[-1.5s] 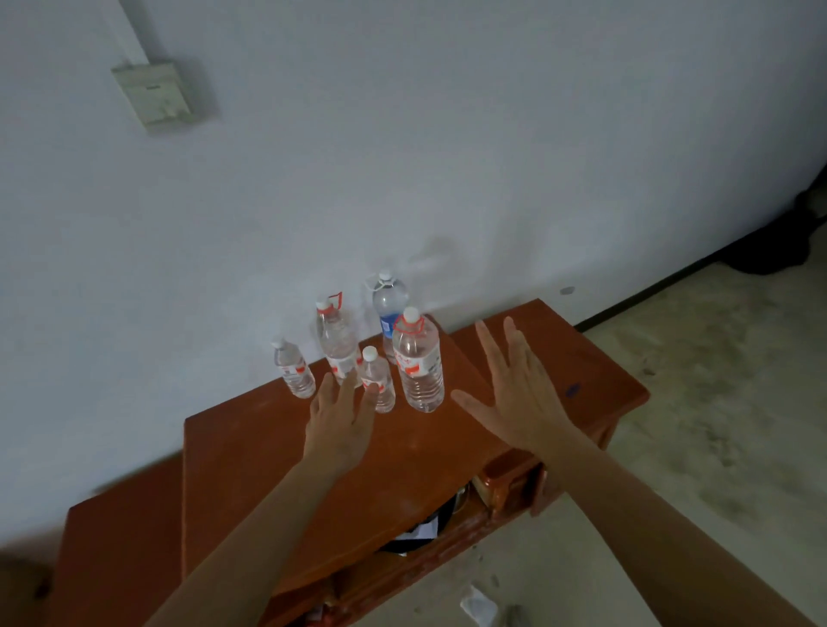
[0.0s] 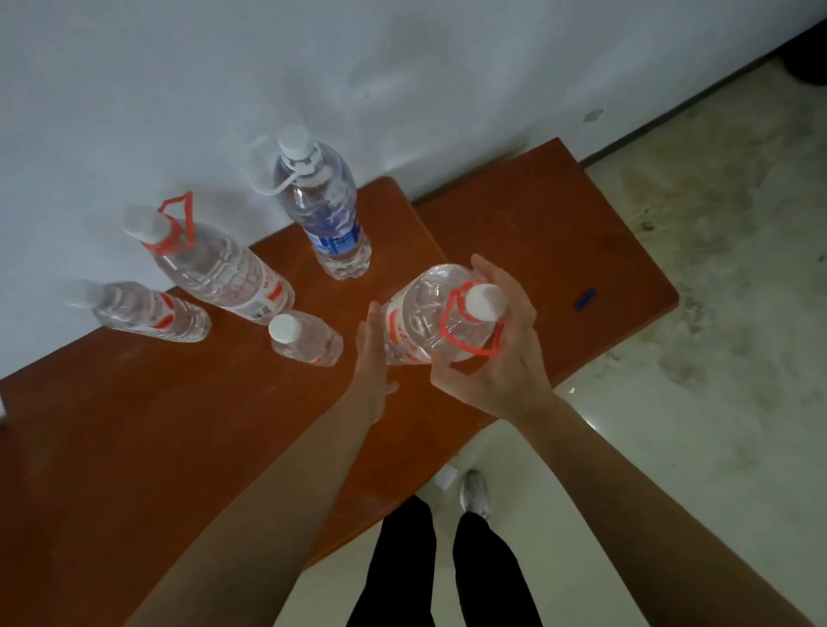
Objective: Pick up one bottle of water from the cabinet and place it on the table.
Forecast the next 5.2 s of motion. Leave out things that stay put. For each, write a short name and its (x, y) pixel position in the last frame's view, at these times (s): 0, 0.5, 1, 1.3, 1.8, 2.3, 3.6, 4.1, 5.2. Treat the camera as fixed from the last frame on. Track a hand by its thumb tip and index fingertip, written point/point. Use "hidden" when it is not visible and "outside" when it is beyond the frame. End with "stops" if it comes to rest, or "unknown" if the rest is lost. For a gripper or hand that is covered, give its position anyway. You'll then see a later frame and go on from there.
large wide water bottle with red handle: (433, 314) (490, 336) (470, 433) outside hidden hidden hidden hidden hidden
right hand: (424, 347)/(480, 268) (481, 344)/(556, 285) (474, 523)/(580, 317) unknown

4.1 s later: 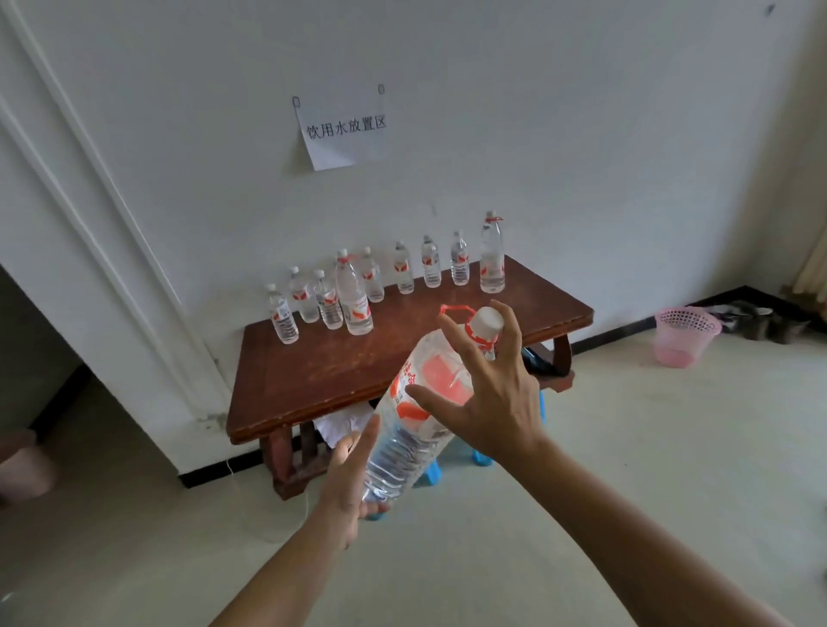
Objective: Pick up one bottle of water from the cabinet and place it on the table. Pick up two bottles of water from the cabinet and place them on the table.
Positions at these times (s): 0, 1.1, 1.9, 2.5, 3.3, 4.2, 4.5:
large wide water bottle with red handle: (424, 407) (437, 249) (433, 252) (409, 246) (394, 230) hidden hidden
left hand: (377, 415)/(371, 423) (418, 254)/(411, 274) (414, 259)/(412, 276) (400, 279)/(403, 286) (356, 256)/(355, 257) (274, 529)/(227, 613) outside
right hand: (413, 385)/(446, 314) (434, 235)/(447, 214) (429, 241)/(436, 224) (404, 254)/(401, 237) (379, 246)/(378, 222) (254, 470)/(188, 467) outside

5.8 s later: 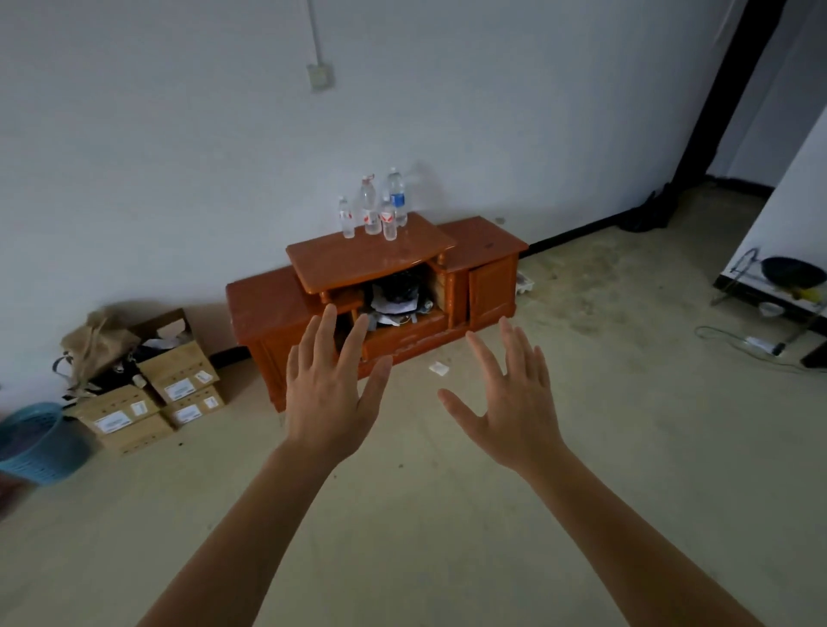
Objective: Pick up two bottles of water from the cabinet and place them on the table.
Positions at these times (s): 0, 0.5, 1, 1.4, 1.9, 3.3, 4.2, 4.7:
small water bottle with red label: (346, 217) (346, 217) (346, 217) (346, 217) (346, 217) (341, 233) (201, 240) (36, 420)
small water bottle with red label: (389, 220) (389, 220) (389, 220) (389, 220) (389, 220) (378, 229) (230, 239) (41, 400)
left hand: (383, 355)/(361, 314) (405, 217)/(389, 208) (368, 190)/(357, 181) (367, 171)/(356, 166) (366, 186)/(351, 180) (348, 234)/(335, 224) (217, 246)/(191, 221) (70, 426)/outside
right hand: (445, 385)/(475, 330) (447, 231)/(459, 208) (401, 198)/(410, 174) (387, 183)/(398, 162) (379, 193)/(390, 179) (372, 232)/(379, 218) (248, 255)/(217, 222) (100, 407)/(4, 391)

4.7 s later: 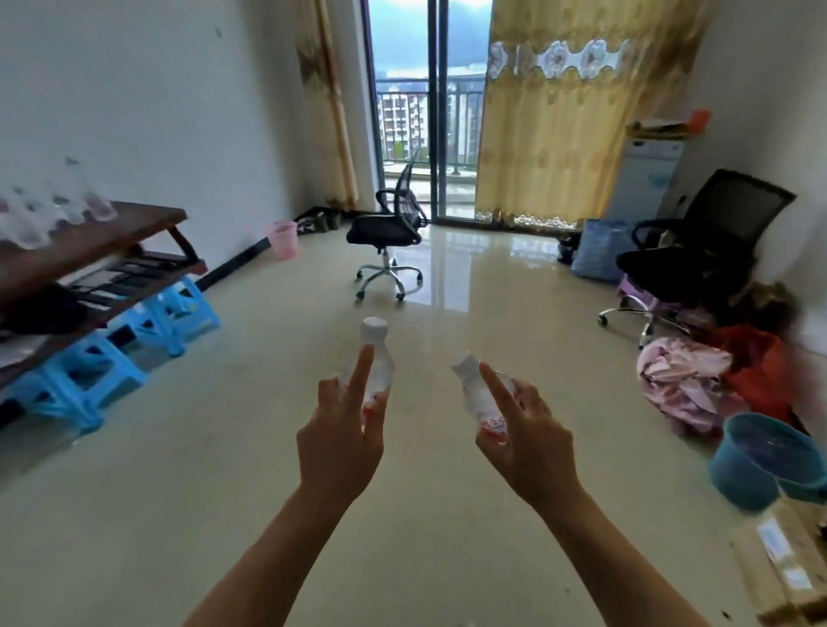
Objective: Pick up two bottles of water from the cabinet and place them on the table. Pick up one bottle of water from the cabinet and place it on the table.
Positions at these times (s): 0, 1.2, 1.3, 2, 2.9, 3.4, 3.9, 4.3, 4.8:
small water bottle with red label: (368, 371) (61, 224) (58, 217) outside outside outside outside outside hidden
small water bottle with red label: (486, 394) (142, 218) (134, 214) (15, 209) outside outside outside outside hidden
left hand: (379, 400)/(364, 338) (71, 222)/(45, 204) (68, 216)/(41, 198) outside outside outside outside outside outside
right hand: (477, 446)/(482, 364) (144, 238)/(131, 199) (137, 234)/(124, 197) (20, 226)/(2, 193) outside outside outside outside outside

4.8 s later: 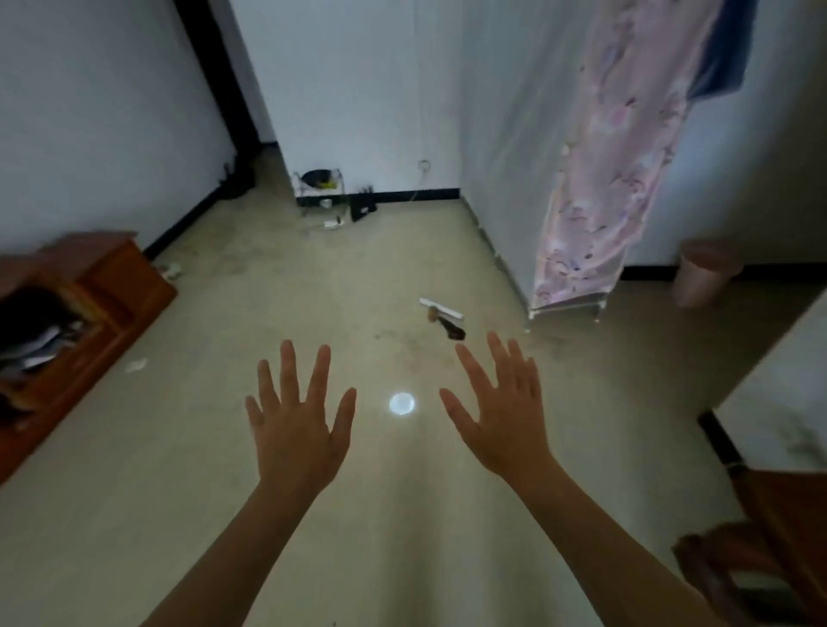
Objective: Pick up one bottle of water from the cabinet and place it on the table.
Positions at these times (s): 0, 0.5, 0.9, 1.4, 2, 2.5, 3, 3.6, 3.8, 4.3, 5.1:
left hand: (349, 394)/(322, 353) outside outside outside outside outside outside outside outside outside outside
right hand: (447, 391)/(461, 346) (71, 392)/(80, 341) (3, 328)/(11, 290) outside outside outside outside outside outside outside outside

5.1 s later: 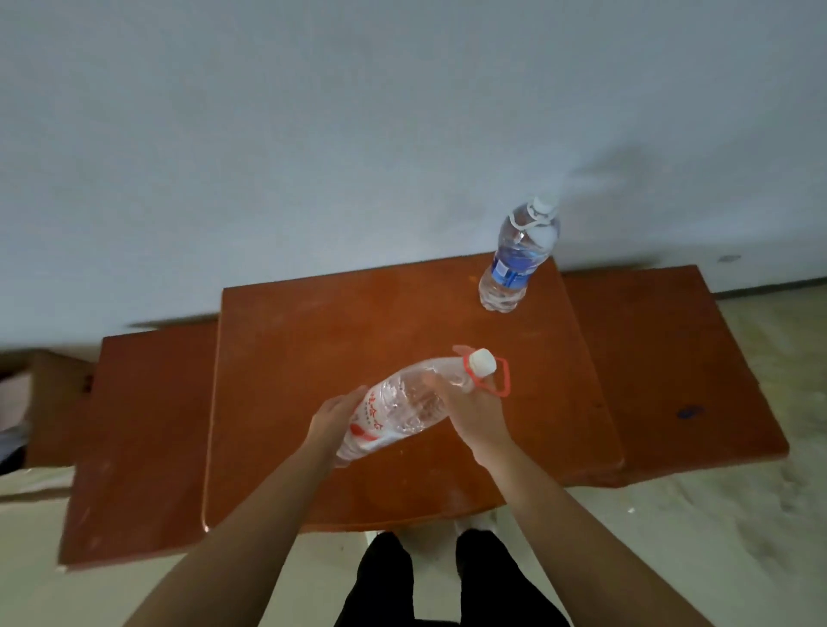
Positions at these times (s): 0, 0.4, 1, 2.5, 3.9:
tall tapered water bottle with red handle: (407, 405) (295, 438) outside hidden hidden
left hand: (369, 385)/(360, 407) (222, 492)/(198, 488) unknown
right hand: (427, 379)/(447, 350) (311, 428)/(326, 421) unknown

